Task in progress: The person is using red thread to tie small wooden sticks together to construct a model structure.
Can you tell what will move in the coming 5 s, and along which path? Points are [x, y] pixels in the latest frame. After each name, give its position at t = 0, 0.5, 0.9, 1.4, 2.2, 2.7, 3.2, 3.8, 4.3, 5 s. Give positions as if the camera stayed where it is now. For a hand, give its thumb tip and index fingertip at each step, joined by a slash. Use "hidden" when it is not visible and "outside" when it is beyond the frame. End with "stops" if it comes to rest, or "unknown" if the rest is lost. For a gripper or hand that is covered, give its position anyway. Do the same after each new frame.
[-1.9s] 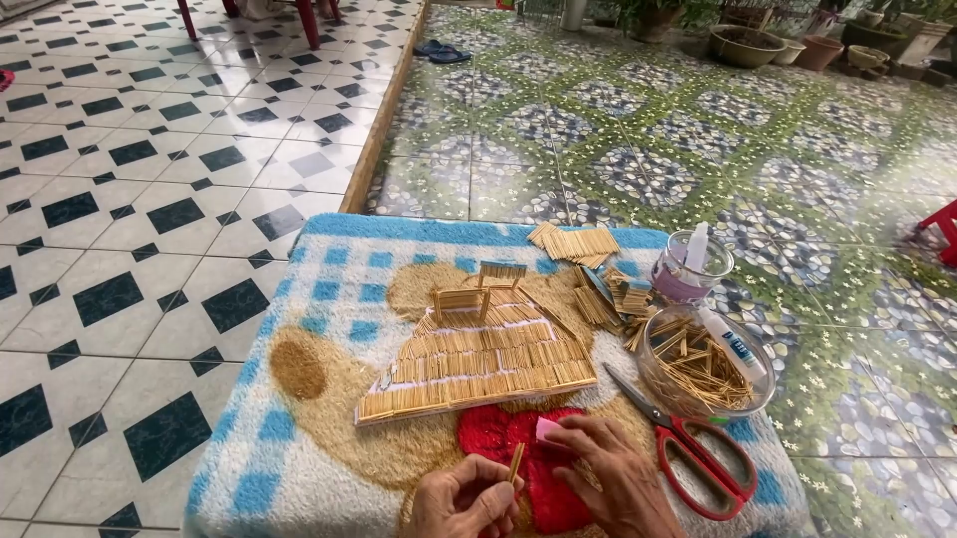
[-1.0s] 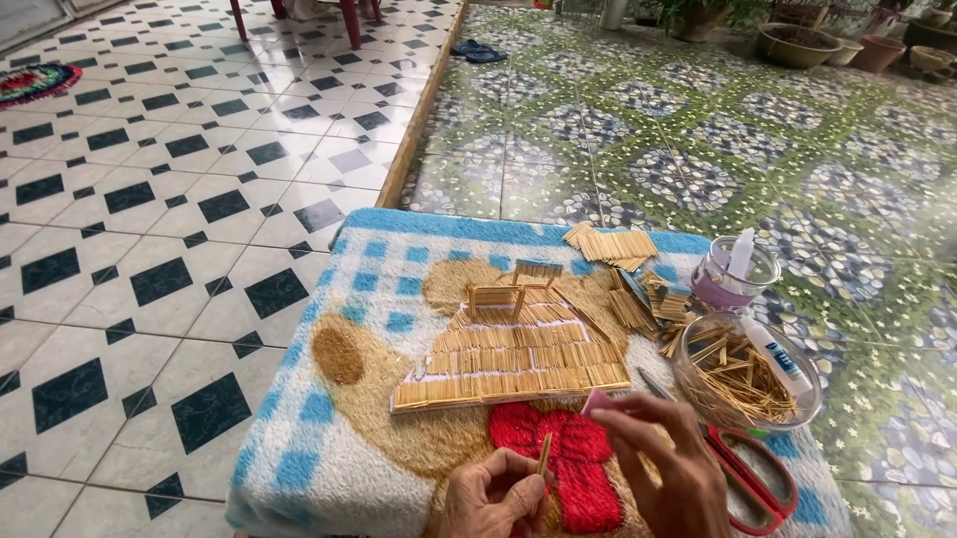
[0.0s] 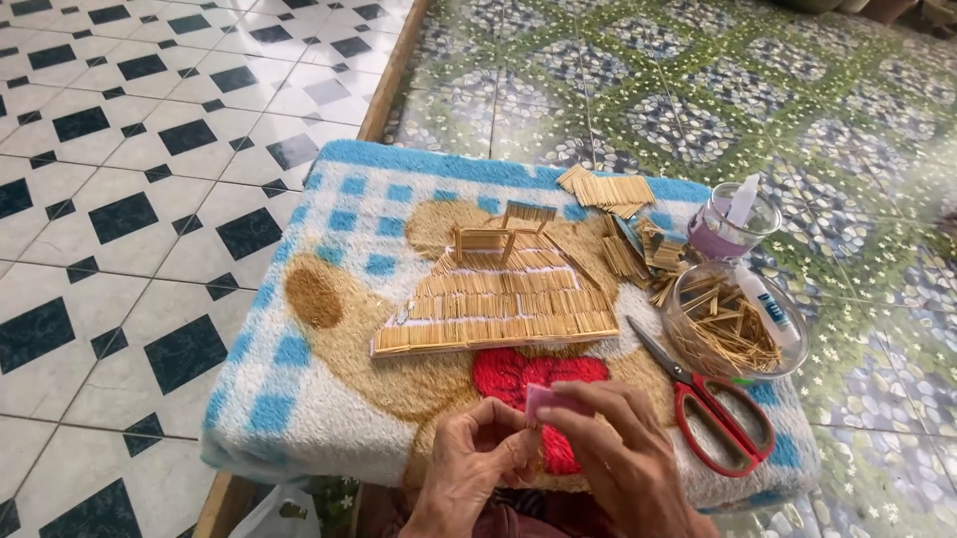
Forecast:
small bundle of wooden sticks: [535, 426] [543, 418] [550, 425] [539, 409] [538, 406] [533, 423] [549, 419] [522, 413] [547, 434] [531, 408]
small pink block: [546, 402] [580, 385] [580, 385] [583, 385] [573, 369] [543, 399] [576, 380] stops
left hand: [542, 434]/[528, 437] [550, 439]/[539, 444] [546, 450]/[550, 438] [539, 440]/[531, 437] [542, 434]/[533, 437] [544, 436]/[530, 435] [537, 440]/[532, 438] [543, 434]/[537, 426] [560, 455]/[553, 454] [541, 441]/[530, 436]
right hand: [569, 437]/[546, 414] [564, 418]/[546, 390] [555, 413]/[548, 411] [588, 400]/[580, 374] [582, 398]/[579, 371] [552, 424]/[552, 398] [563, 423]/[542, 385] [540, 443]/[533, 451] [550, 425]/[547, 426] [580, 396]/[574, 365]

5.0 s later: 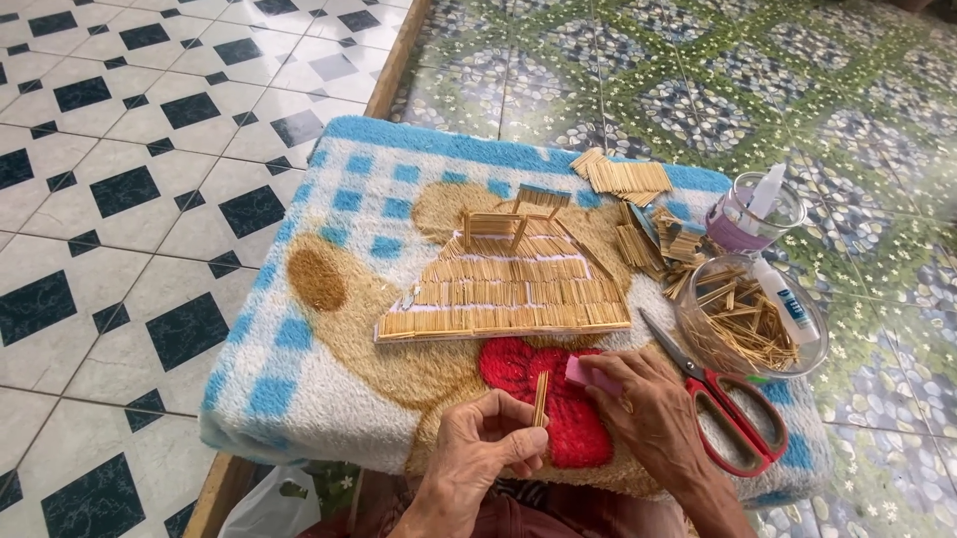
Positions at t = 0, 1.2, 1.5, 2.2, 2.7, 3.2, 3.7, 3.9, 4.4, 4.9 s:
small bundle of wooden sticks: [540, 400] [545, 403] [548, 403] [549, 415] [532, 381] [483, 358] stops
small pink block: [591, 375] [588, 377] [589, 377] [550, 403] [592, 362] [605, 370] [617, 379] stops
left hand: [549, 435]/[538, 429] [554, 440]/[540, 435] [555, 439]/[548, 436] [554, 432]/[553, 426] [531, 414]/[541, 409] [488, 379]/[501, 369] [491, 381]/[499, 373] stops
right hand: [589, 389]/[584, 357] [596, 406]/[596, 372] [595, 410]/[595, 372] [560, 509]/[550, 394] [601, 378]/[593, 354] [531, 383]/[536, 372] [518, 375]/[517, 372] [510, 377]/[516, 374] [518, 374]/[529, 374] [529, 374]/[539, 369]

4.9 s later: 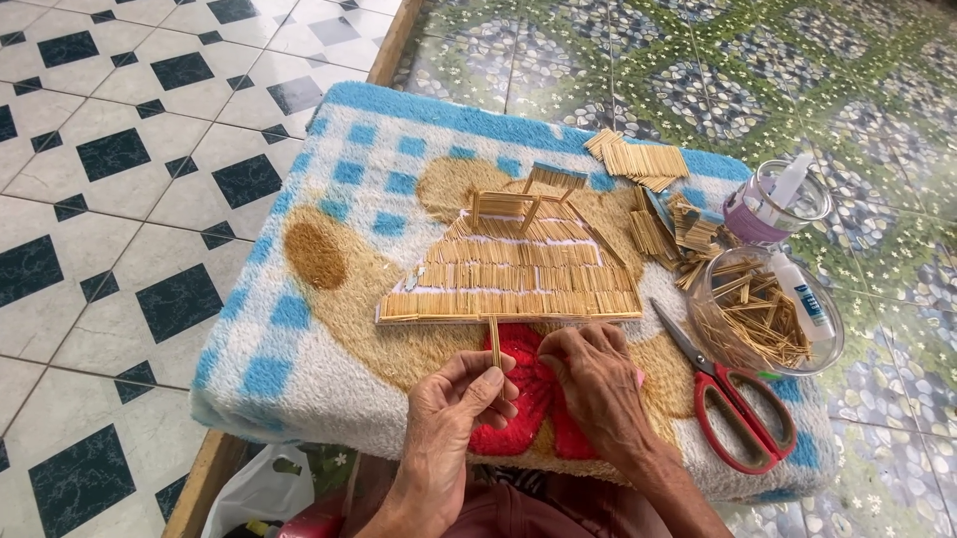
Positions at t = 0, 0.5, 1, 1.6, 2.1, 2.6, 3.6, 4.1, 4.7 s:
small bundle of wooden sticks: [495, 342] [493, 343] [487, 339] [490, 341] [476, 350] [492, 358] [561, 400] [524, 359] [543, 373]
small pink block: [639, 375] [639, 375] [639, 375] [639, 375] [639, 375] [639, 375] [639, 375] [622, 362] [607, 327]
left hand: [501, 371]/[512, 366] [499, 367]/[510, 362] [494, 365]/[505, 356] [498, 368]/[509, 360] [482, 384]/[492, 375] [500, 390]/[506, 385] [535, 427]/[537, 414] [521, 386]/[534, 385] [543, 407]/[543, 408]
right hand: [539, 362]/[549, 357] [544, 347]/[552, 347] [512, 345]/[521, 349] [525, 371]/[536, 372] [868, 170]/[868, 182] [846, 167]/[843, 186] [575, 393]/[576, 398] [617, 374]/[618, 346] [602, 368]/[608, 339]

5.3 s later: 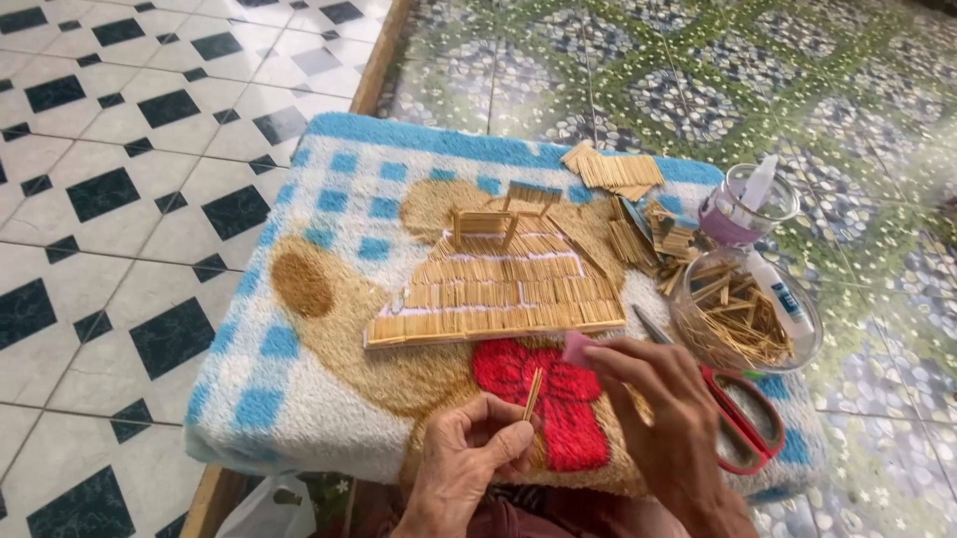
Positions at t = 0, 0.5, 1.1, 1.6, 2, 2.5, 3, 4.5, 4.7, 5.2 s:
small bundle of wooden sticks: [532, 396] [540, 404] [552, 415] [545, 409] [553, 426] [546, 405] [532, 395] [546, 431] [503, 450] [535, 425]
small pink block: [580, 350] [596, 365] [569, 388] [582, 379] [577, 375] [577, 375] [592, 374] [598, 369] stops
left hand: [532, 427]/[528, 427] [538, 433]/[535, 436] [546, 441]/[548, 441] [540, 436]/[545, 440] [552, 443]/[549, 449] [539, 434]/[546, 432] [529, 423]/[536, 424] [423, 375]/[505, 355] [410, 374]/[501, 353] [510, 395]/[538, 391]
right hand: [596, 380]/[590, 351] [606, 397]/[607, 362] [599, 399]/[584, 370] [592, 388]/[583, 374] [560, 409]/[548, 407] [573, 391]/[565, 361] [589, 401]/[583, 362] [568, 420]/[565, 410] [508, 448]/[502, 439] [548, 418]/[542, 409]

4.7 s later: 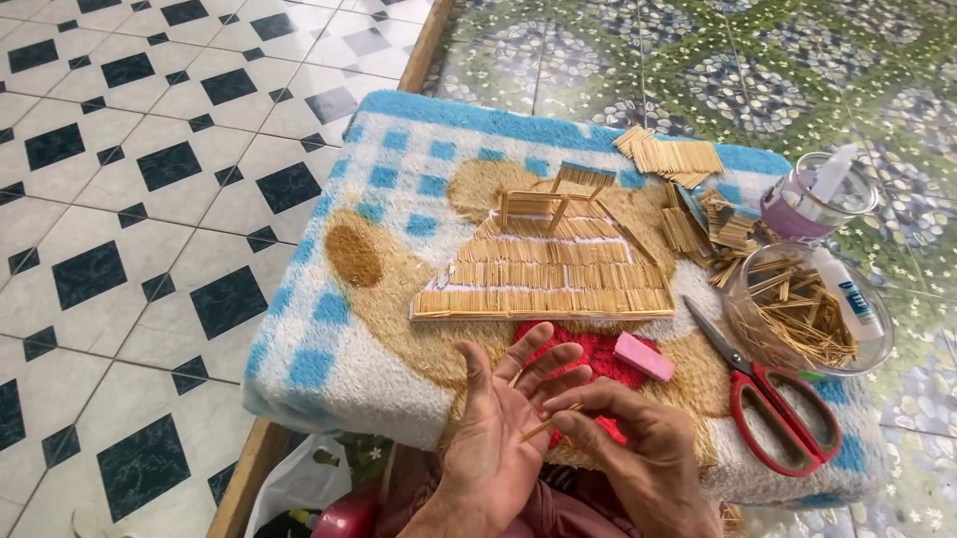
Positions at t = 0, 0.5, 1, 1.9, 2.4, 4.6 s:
small bundle of wooden sticks: [549, 423] [581, 403] [600, 401] [593, 411] [593, 410] hidden
red-handled scissors: [757, 383] [757, 383] [757, 383] [757, 383] [757, 383] [821, 408]
left hand: [460, 343]/[549, 330] [560, 369]/[585, 369] [595, 418]/[591, 416] [591, 427]/[591, 425] [588, 429]/[593, 427] unknown
right hand: [554, 422]/[548, 413] [595, 396]/[588, 387] [603, 398]/[594, 400] [598, 401]/[589, 399] [595, 397]/[590, 396] [854, 442]/[855, 403]

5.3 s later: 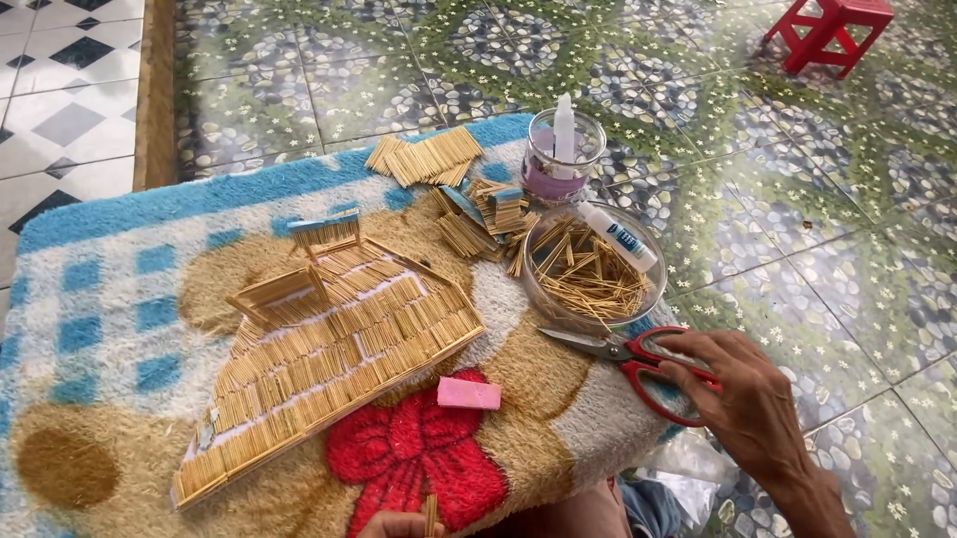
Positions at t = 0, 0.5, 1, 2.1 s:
small bundle of wooden sticks: [431, 517] [447, 454] [467, 376] [455, 356]
left hand: [463, 522]/[458, 523] [494, 500]/[491, 524] [295, 488]/[218, 434] [187, 508]/[128, 455]
right hand: [660, 375]/[655, 346] [511, 516]/[500, 503] [493, 378]/[490, 380] [479, 354]/[477, 363]

